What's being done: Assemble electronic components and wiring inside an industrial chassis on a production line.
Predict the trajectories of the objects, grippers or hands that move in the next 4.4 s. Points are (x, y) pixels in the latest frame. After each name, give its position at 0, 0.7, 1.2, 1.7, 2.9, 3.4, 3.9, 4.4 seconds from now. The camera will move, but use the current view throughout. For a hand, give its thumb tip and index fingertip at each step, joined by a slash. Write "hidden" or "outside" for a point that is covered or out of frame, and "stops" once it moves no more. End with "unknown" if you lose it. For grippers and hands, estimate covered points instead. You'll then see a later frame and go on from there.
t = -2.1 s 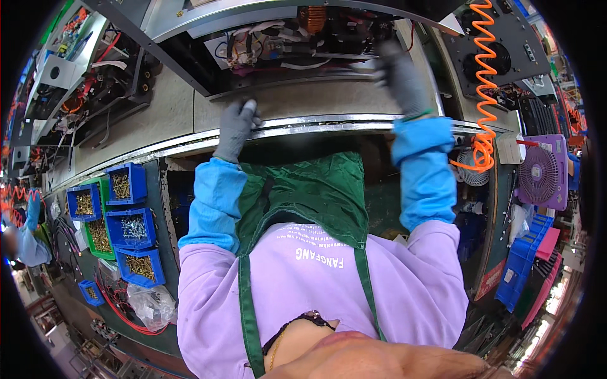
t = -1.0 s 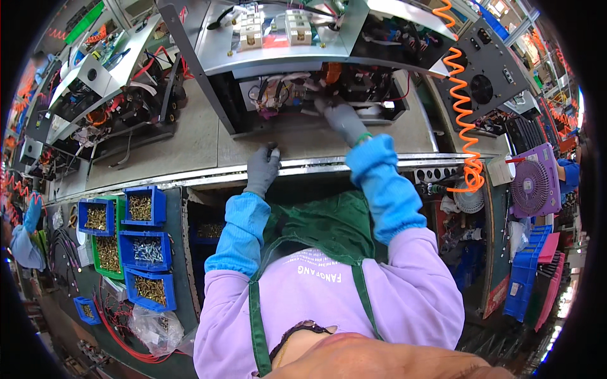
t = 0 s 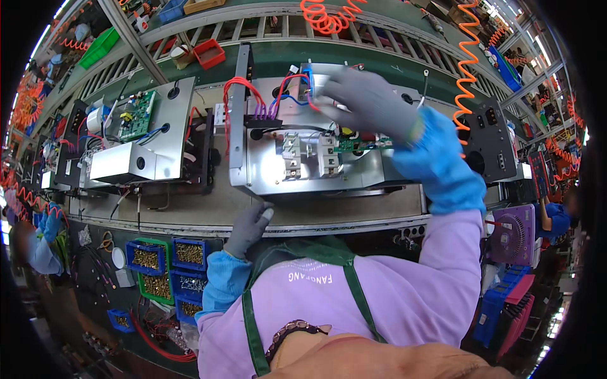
green circuit board with yellow transformer and red capacitors: (358, 142) (358, 142) (358, 142) (358, 142) (375, 139) (381, 114) (340, 149) (346, 161)
black switch block with purple wire terminals: (263, 122) (275, 94) (276, 64) (279, 88) (296, 74) stops
left hand: (270, 213)/(270, 206) (222, 88)/(223, 68) (241, 40)/(237, 43) (250, 61)/(255, 59) (301, 102)/(306, 92) (356, 190)/(354, 167) (353, 158)/(352, 143) (354, 168)/(347, 136)
right hand: (329, 107)/(324, 96) (301, 74)/(298, 67) (299, 60)/(309, 57) (289, 127)/(289, 128) (389, 161)/(372, 130) (392, 134)/(392, 126) (371, 133)/(348, 115) (399, 83)/(393, 76)

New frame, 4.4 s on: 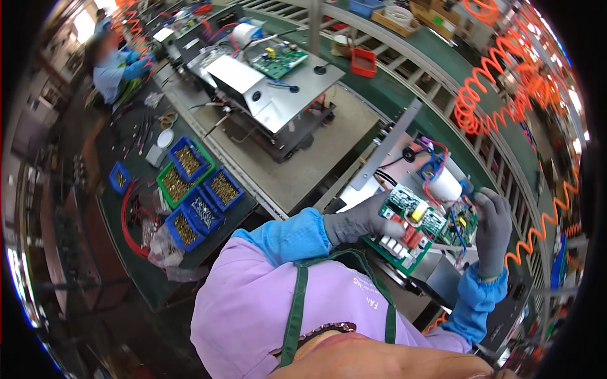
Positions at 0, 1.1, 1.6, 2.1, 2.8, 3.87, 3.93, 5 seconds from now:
green circuit board with yellow transformer and red capacitors: (406, 227) (395, 216) (419, 218) (419, 222) (416, 214) (418, 216) (417, 219) (412, 209)
left hand: (406, 237)/(419, 212) (386, 226)/(381, 189) (410, 225)/(407, 186) (408, 222)/(408, 197) (407, 219)/(403, 190) (380, 210)/(392, 189) (381, 212)/(392, 192) (375, 215)/(378, 189)
right hand: (481, 205)/(482, 196) (440, 220)/(432, 210) (419, 221)/(421, 219) (416, 226)/(415, 228) (423, 222)/(418, 222) (405, 241)/(421, 205) (405, 242)/(421, 206) (391, 238)/(397, 211)

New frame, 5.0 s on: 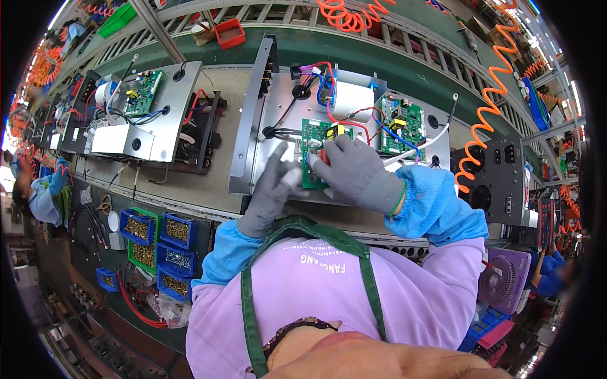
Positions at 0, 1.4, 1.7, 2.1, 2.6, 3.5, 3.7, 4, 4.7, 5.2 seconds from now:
black switch block with purple wire terminals: (296, 71) (296, 71) (296, 71) (296, 71) (296, 71) (296, 71) (296, 71) (298, 69) (294, 72) (295, 45)
left hand: (297, 175)/(288, 147) (325, 190)/(328, 169) (333, 194)/(339, 173) (330, 189)/(339, 174) (332, 188)/(337, 172) (334, 189)/(337, 172) (336, 188)/(340, 172) (337, 194)/(344, 176) (312, 117)/(305, 111) (296, 102)/(289, 120)
right hand: (329, 187)/(316, 158) (310, 146)/(303, 134) (331, 235)/(276, 190) (335, 176)/(322, 145) (375, 146)/(368, 134) (413, 125)/(416, 122) (361, 80)/(358, 68) (311, 81)/(300, 63) (302, 78)/(298, 64) (299, 57)/(299, 34)

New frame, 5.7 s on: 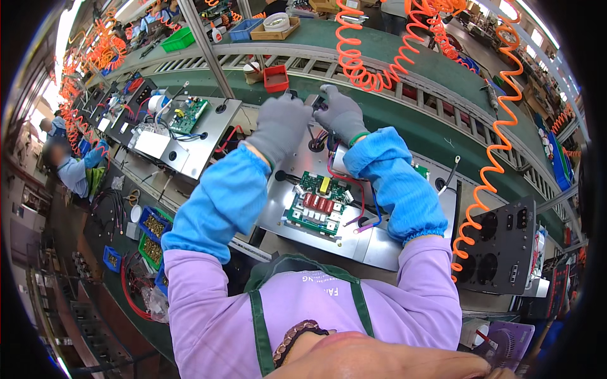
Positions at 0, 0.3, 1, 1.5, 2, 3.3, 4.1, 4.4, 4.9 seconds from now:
black switch block with purple wire terminals: (316, 101) (318, 106) (329, 112) (334, 120) hidden (318, 130) stops
white circuit breaker with red wires: hidden hidden hidden hidden hidden (311, 89) (260, 92) (260, 127) (261, 136)
thin black cable: (310, 130) (306, 117) (309, 126) hidden hidden hidden hidden hidden hidden
left hand: (299, 122)/(302, 118) (295, 85)/(299, 80) (305, 107)/(319, 94) (315, 116)/(328, 106) (316, 114)/(328, 98) (289, 74)/(293, 79) (268, 96)/(254, 81) (257, 127)/(253, 126) (241, 146)/(241, 141)
right hand: (320, 112)/(325, 89) (323, 117)/(329, 91) (324, 120)/(331, 92) (337, 128)/(333, 126) (337, 111)/(338, 108) (318, 93)/(312, 84) (324, 94)/(314, 84) (321, 110)/(315, 100) (338, 138)/(334, 117)

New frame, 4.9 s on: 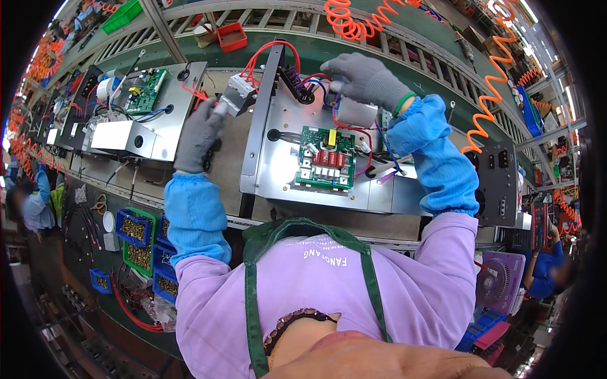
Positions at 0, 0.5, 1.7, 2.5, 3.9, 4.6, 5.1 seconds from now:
white circuit breaker with red wires: (238, 95) (242, 73) stops
black ring sensor with twisted red-black lead: hidden hidden hidden hidden (110, 314) (241, 246) (445, 117)
thick white cable with ring terminal: hidden hidden hidden hidden hidden (419, 176) (426, 151)
left hand: (221, 109)/(217, 104) (330, 138)/(334, 107) (236, 174)/(239, 162) (156, 295)/(155, 299) (106, 322)/(106, 317) outside (414, 102)/(409, 99)
right hand: (335, 87)/(327, 66) (306, 159)/(245, 103) (428, 137)/(427, 142) (424, 143)/(423, 148) (421, 145)/(420, 154) (395, 90)/(406, 32) (475, 92)/(461, 89)

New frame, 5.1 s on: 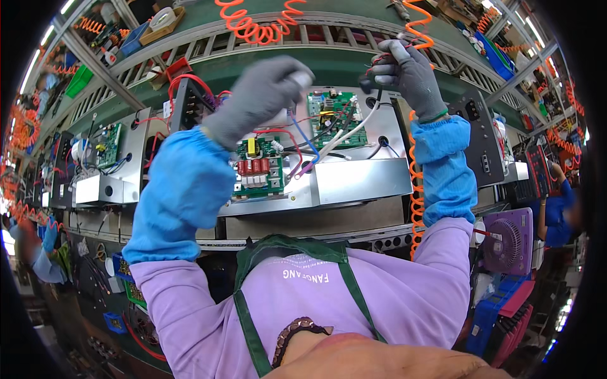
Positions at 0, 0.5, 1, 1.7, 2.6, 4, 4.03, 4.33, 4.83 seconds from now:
black ring sensor with twisted red-black lead: (368, 83) (347, 86) (325, 97) (319, 107) (319, 104) (329, 115) (329, 118) hidden hidden
thick white cable with ring terminal: (358, 127) (357, 126) (351, 133) (338, 138) (337, 142) (347, 142) (349, 143) (344, 126) hidden
left hand: (304, 81)/(305, 80) (346, 116)/(347, 111) (331, 116)/(334, 106) (340, 116)/(340, 107) (340, 106)/(337, 111) (336, 124)/(332, 111) (337, 126)/(334, 113) (328, 152)/(320, 141) (205, 178)/(185, 148)
right hand: (391, 43)/(377, 46) (380, 46)/(362, 54) (358, 67)/(352, 79) (340, 73)/(338, 76) (334, 95)/(334, 93) (349, 126)/(338, 108) (355, 122)/(347, 109) (373, 155)/(372, 150) (278, 106)/(257, 92)

